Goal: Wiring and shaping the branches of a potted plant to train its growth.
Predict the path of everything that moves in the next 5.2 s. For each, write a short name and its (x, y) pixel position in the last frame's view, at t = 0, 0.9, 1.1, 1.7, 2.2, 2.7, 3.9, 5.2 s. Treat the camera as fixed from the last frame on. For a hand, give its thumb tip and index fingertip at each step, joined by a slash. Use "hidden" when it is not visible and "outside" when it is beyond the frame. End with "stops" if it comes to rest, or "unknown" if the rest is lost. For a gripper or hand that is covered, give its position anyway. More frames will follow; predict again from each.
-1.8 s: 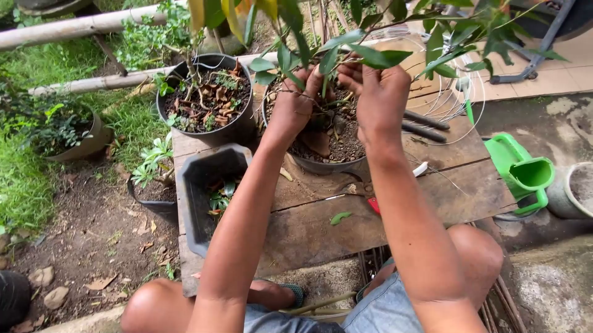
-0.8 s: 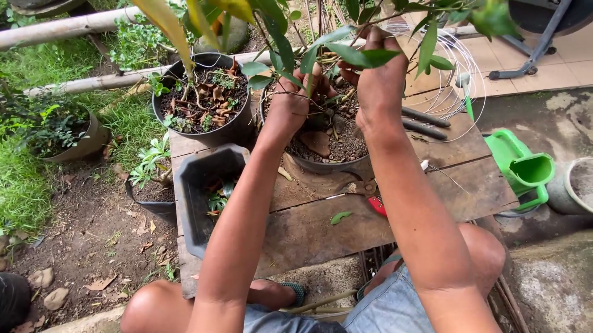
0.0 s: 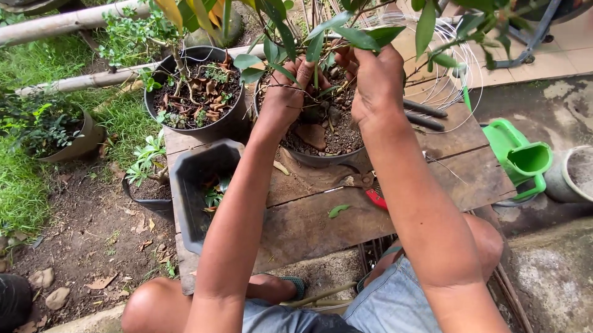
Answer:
potted plant with long green and yellow leaves: (324, 54) (315, 55) (317, 53) (318, 48) (319, 47) (320, 44) (315, 51) (308, 53)
right hand: (353, 44)/(350, 37) (326, 12)/(331, 7) (352, 30)/(340, 34) (340, 38)/(334, 33) (341, 30)/(341, 32) (345, 17)/(349, 24) (340, 25)/(333, 31) (360, 32)/(355, 24)

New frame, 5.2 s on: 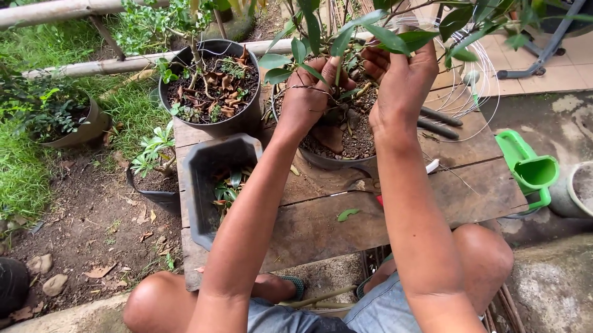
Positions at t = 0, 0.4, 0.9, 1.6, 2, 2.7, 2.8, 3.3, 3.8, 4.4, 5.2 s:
potted plant with long green and yellow leaves: (339, 53) (348, 54) (349, 55) (366, 50) (365, 52) (363, 51) (364, 51) (367, 46) (385, 39) (448, 22) (429, 32)
left hand: (339, 57)/(347, 81) (340, 56)/(349, 81) (344, 60)/(352, 79) (347, 56)/(355, 80) (348, 58)/(355, 80) (347, 56)/(342, 81) (347, 56)/(342, 81) (343, 58)/(338, 81) (335, 63)/(307, 44) (347, 68)/(340, 68) (343, 79)/(342, 61)
right hand: (394, 35)/(390, 26) (401, 29)/(395, 32) (367, 25)/(380, 7) (393, 32)/(386, 30) (385, 32)/(378, 27) (382, 28)/(386, 20) (382, 26)/(388, 19) (385, 23)/(388, 12) (383, 30)/(385, 26) (401, 85)/(396, 62) (426, 155)/(404, 111)

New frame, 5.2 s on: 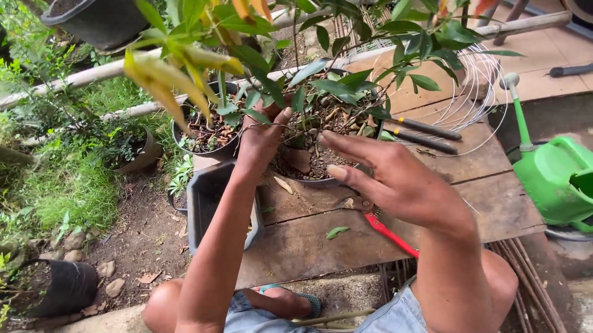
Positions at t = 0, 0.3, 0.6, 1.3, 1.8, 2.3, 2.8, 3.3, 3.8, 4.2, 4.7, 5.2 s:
potted plant with long green and yellow leaves: (313, 72) (306, 67) (306, 67) (306, 67) (333, 50) (323, 48) (308, 46) (311, 49) (310, 52) (318, 53) (310, 58) (309, 58)
left hand: (292, 108)/(295, 92) (286, 126)/(294, 105) (267, 150)/(265, 120) (332, 128)/(334, 109) (294, 92)/(302, 83) (280, 74)/(282, 58) (273, 51)/(310, 49) (273, 52)/(324, 48) (342, 58)/(318, 45) (337, 51)/(328, 47) (330, 50)/(319, 49) (333, 52)/(319, 54)
right hand: (334, 174)/(322, 135) (365, 183)/(350, 136) (372, 183)/(361, 124) (345, 134)/(329, 107) (327, 78)/(326, 60) (323, 73)/(321, 61) (315, 70)/(319, 62) (311, 60)/(317, 63) (314, 65)/(319, 60) (318, 64)/(321, 62) (322, 55)/(317, 64) (323, 50)/(318, 51)

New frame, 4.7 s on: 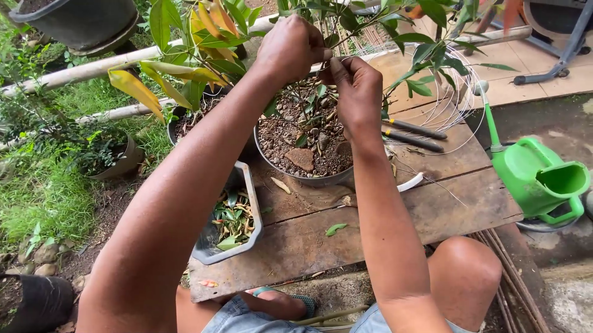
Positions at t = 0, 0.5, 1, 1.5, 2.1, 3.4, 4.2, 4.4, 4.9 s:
potted plant with long green and yellow leaves: (318, 61) (317, 61) (319, 61) (325, 59) (318, 59) (318, 60) (321, 64) (322, 65) (327, 69)
left hand: (333, 54)/(322, 53) (337, 56)/(323, 58) (320, 47)/(327, 43) (314, 41)/(340, 35) (316, 62)/(321, 43) (323, 44)/(311, 43) (307, 40)/(302, 55) (304, 45)/(308, 56) (332, 26)/(340, 41)
right hand: (331, 58)/(324, 67) (330, 54)/(324, 55) (332, 55)/(334, 53) (334, 64)/(331, 56) (328, 66)/(334, 57) (325, 63)/(325, 64) (327, 74)/(329, 66) (333, 65)/(327, 74) (335, 80)/(337, 77)

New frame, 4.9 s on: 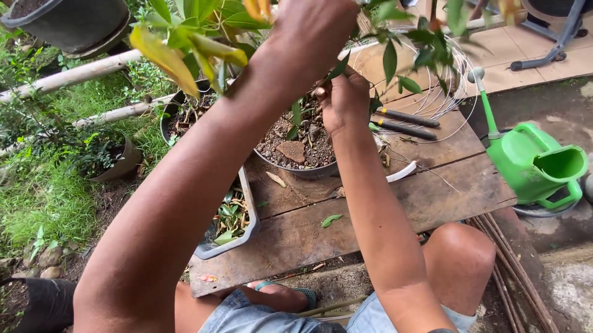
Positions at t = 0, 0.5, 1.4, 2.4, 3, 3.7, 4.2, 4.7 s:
potted plant with long green and yellow leaves: (313, 56) (315, 53) (311, 56) (312, 46) stops
left hand: (315, 12)/(324, 27) (295, 46)/(331, 20) (297, 28)/(298, 30) (314, 36)/(303, 18) (318, 46)/(307, 10) (307, 33)/(323, 29) (320, 24)/(312, 4) (315, 20)/(310, 15)
right hand: (323, 68)/(324, 64) (319, 51)/(321, 49) (326, 43)/(316, 51) (321, 33)/(316, 39) (313, 34)/(309, 38) (317, 39)/(317, 34) (311, 46)/(325, 40) (318, 37)/(324, 50)

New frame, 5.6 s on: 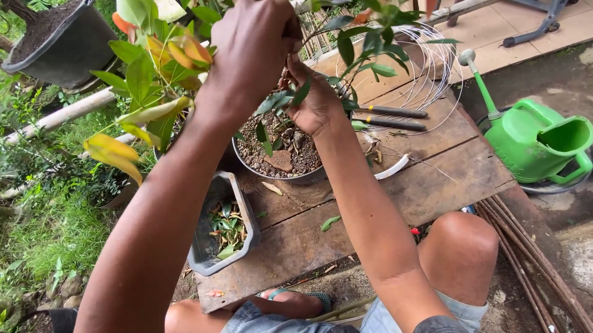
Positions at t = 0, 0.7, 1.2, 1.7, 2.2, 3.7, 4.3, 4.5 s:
potted plant with long green and yellow leaves: (289, 60) (285, 66) (274, 68) (265, 70) (268, 67) (263, 74) (261, 68) (264, 68)
left hand: (280, 53)/(284, 50) (163, 199)/(158, 197) (187, 165)/(190, 158) (183, 181)/(186, 173) (189, 191)/(191, 183) (157, 302)/(156, 292) stops
right hand: (290, 57)/(288, 65) (285, 78)/(292, 60) (283, 73)/(294, 67) (284, 77)/(289, 61) (275, 79)/(285, 63) (276, 85)/(276, 75) (273, 86)/(275, 66) (272, 85)/(277, 60)

